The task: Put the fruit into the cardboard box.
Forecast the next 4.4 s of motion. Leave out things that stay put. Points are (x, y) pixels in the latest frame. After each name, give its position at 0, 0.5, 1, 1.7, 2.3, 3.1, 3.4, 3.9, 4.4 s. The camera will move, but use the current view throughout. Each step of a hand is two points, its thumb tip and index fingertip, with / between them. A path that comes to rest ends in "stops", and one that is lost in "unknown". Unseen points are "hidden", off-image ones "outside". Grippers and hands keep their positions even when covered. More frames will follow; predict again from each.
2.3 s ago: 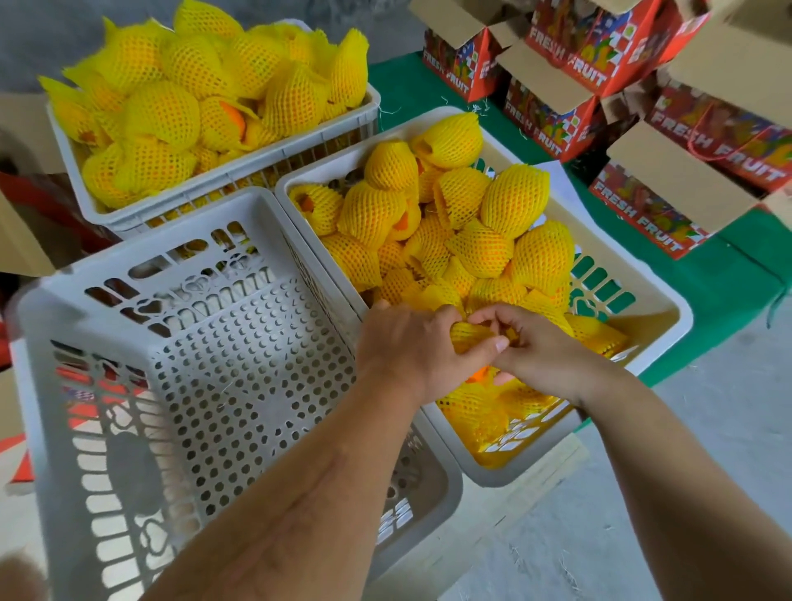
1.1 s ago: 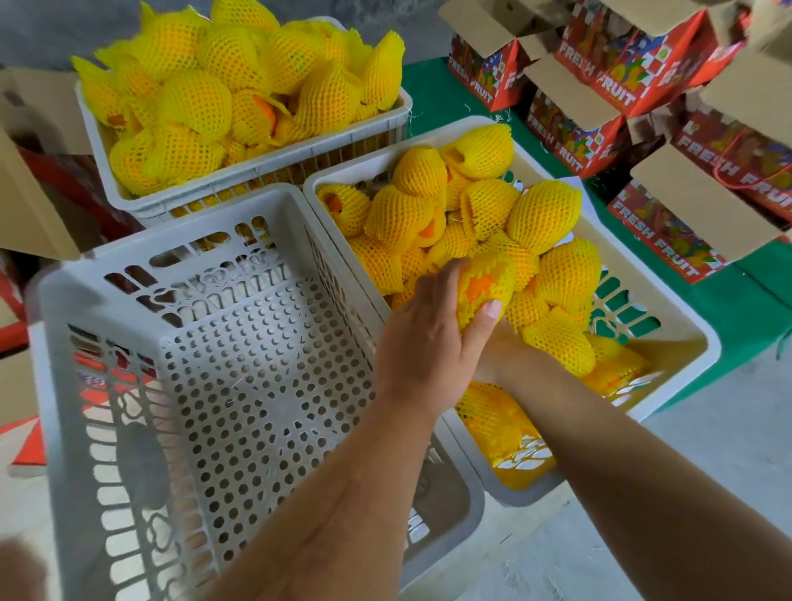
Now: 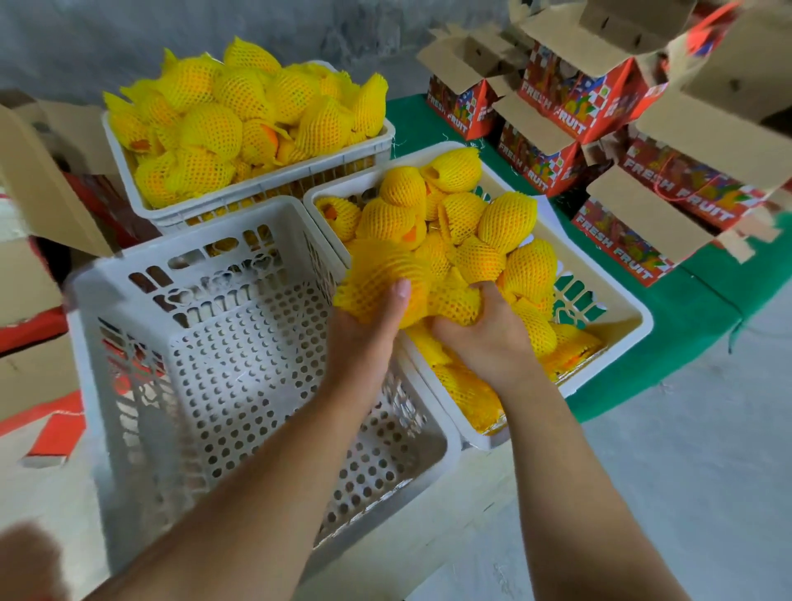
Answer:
fruit in yellow foam net: (382, 283) outside outside hidden hidden hidden hidden hidden outside
fruit in yellow foam net: (453, 301) (75, 513) outside outside outside outside outside outside outside
left hand: (405, 283)/(396, 278) outside outside outside outside outside outside outside outside
right hand: (429, 315)/(457, 289) (39, 565)/(82, 489) outside outside outside outside outside outside outside

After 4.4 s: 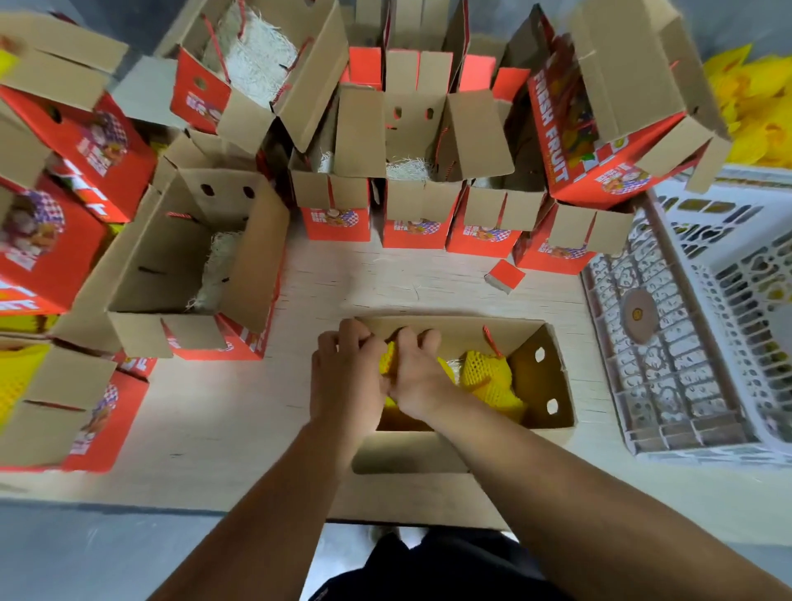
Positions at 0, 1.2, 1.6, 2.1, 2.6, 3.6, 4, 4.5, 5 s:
fruit in yellow foam net: hidden hidden hidden outside outside outside (582, 299) (481, 324) (475, 340)
fruit in yellow foam net: hidden hidden hidden hidden outside outside (612, 355) (517, 368) (522, 385)
left hand: (380, 373)/(377, 347) outside outside outside outside outside (590, 324)/(534, 250) (477, 340)/(471, 286) (481, 366)/(475, 315)
right hand: (382, 379)/(395, 347) outside outside outside outside outside (651, 304)/(619, 300) (488, 349)/(481, 316) (490, 359)/(502, 328)

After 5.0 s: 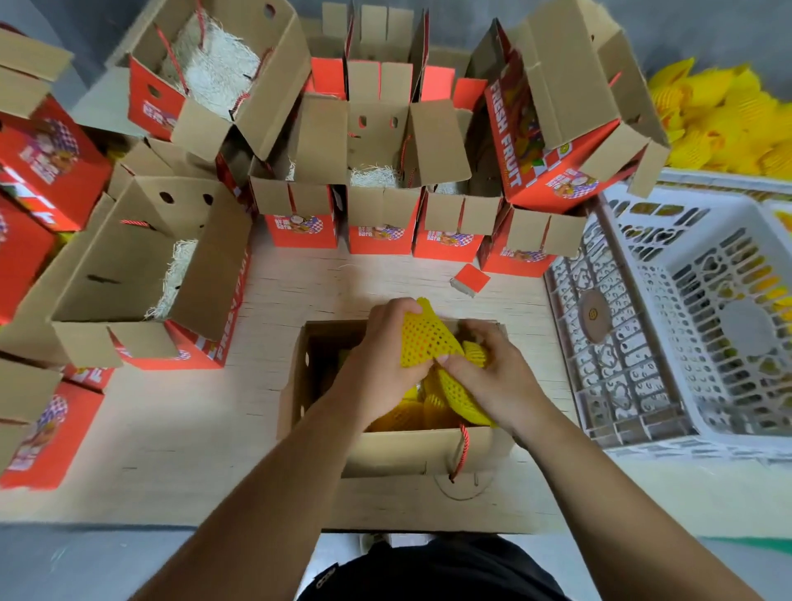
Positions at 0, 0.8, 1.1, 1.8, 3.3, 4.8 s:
fruit in yellow foam net: (423, 341) (365, 383) (369, 376) (362, 366) hidden hidden
fruit in yellow foam net: (468, 384) (442, 376) (447, 375) (466, 363) hidden hidden
left hand: (430, 367)/(423, 317) (358, 376)/(359, 378) (378, 383)/(384, 369) (394, 388)/(384, 390) outside outside
right hand: (436, 359)/(451, 329) (428, 373)/(449, 352) (457, 369)/(459, 343) (419, 385)/(420, 374) outside outside

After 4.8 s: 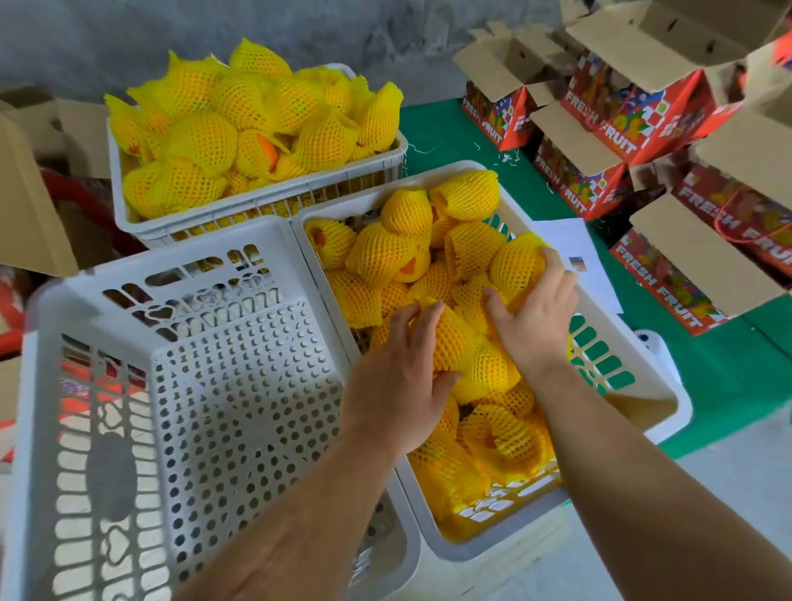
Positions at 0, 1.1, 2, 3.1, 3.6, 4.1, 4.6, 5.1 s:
fruit in yellow foam net: (443, 337) (230, 425) outside outside hidden hidden hidden hidden
fruit in yellow foam net: (520, 269) (302, 465) outside outside outside outside hidden hidden
left hand: (460, 364)/(434, 300) (222, 467)/(203, 395) outside outside outside outside (442, 389)/(445, 370) (461, 378)/(428, 302)
right hand: (491, 290)/(538, 255) (259, 454)/(356, 381) outside outside outside outside (459, 373)/(465, 336) (462, 315)/(496, 288)

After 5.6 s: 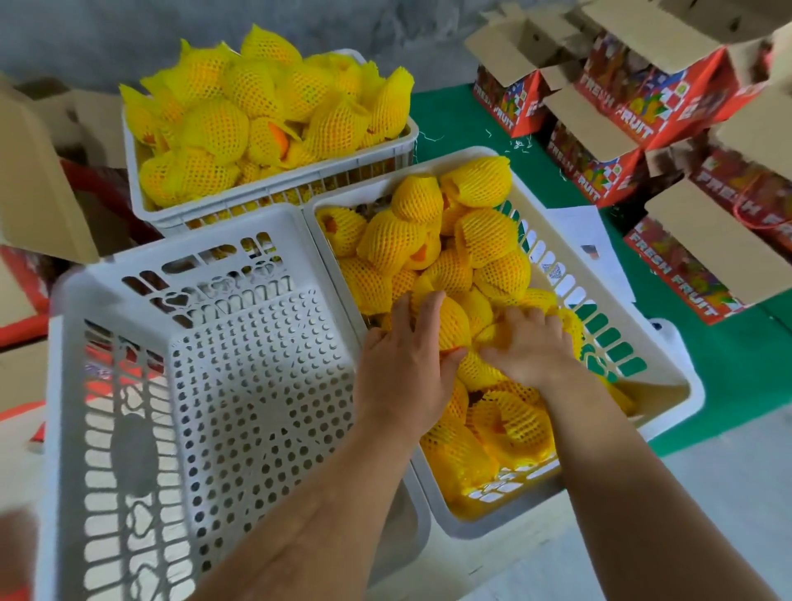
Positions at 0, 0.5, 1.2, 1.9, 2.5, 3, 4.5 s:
fruit in yellow foam net: (439, 322) (437, 306) outside outside outside outside outside
fruit in yellow foam net: (491, 353) (494, 325) outside outside outside hidden hidden
left hand: (464, 343)/(434, 289) (459, 327)/(431, 278) outside outside outside outside outside
right hand: (480, 351)/(496, 317) (485, 306)/(491, 305) outside outside outside outside outside

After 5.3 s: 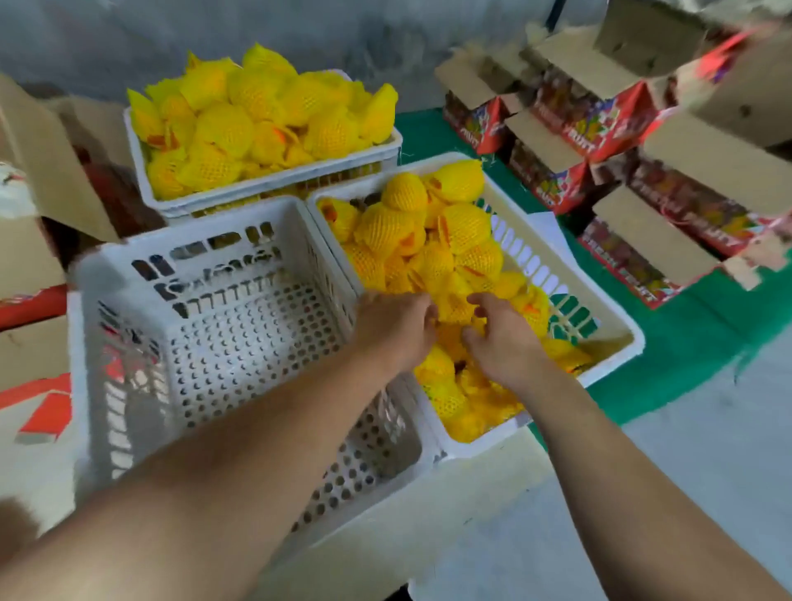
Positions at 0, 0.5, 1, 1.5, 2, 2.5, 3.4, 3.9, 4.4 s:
fruit in yellow foam net: (385, 230) (402, 212) (410, 231) (410, 212) (419, 227) (423, 220) (397, 223) outside outside
fruit in yellow foam net: (464, 228) (470, 216) (467, 227) (452, 228) hidden hidden (451, 243) outside outside
left hand: (433, 318)/(431, 314) (411, 255)/(391, 196) (413, 267)/(392, 224) (424, 240)/(381, 188) (412, 241)/(394, 214) (419, 218)/(387, 203) (420, 239)/(398, 224) outside outside
right hand: (464, 332)/(469, 299) (444, 259)/(461, 214) (451, 240)/(482, 224) (429, 252)/(448, 215) (406, 252)/(423, 221) (412, 252)/(433, 218) (440, 234)/(456, 242) outside outside

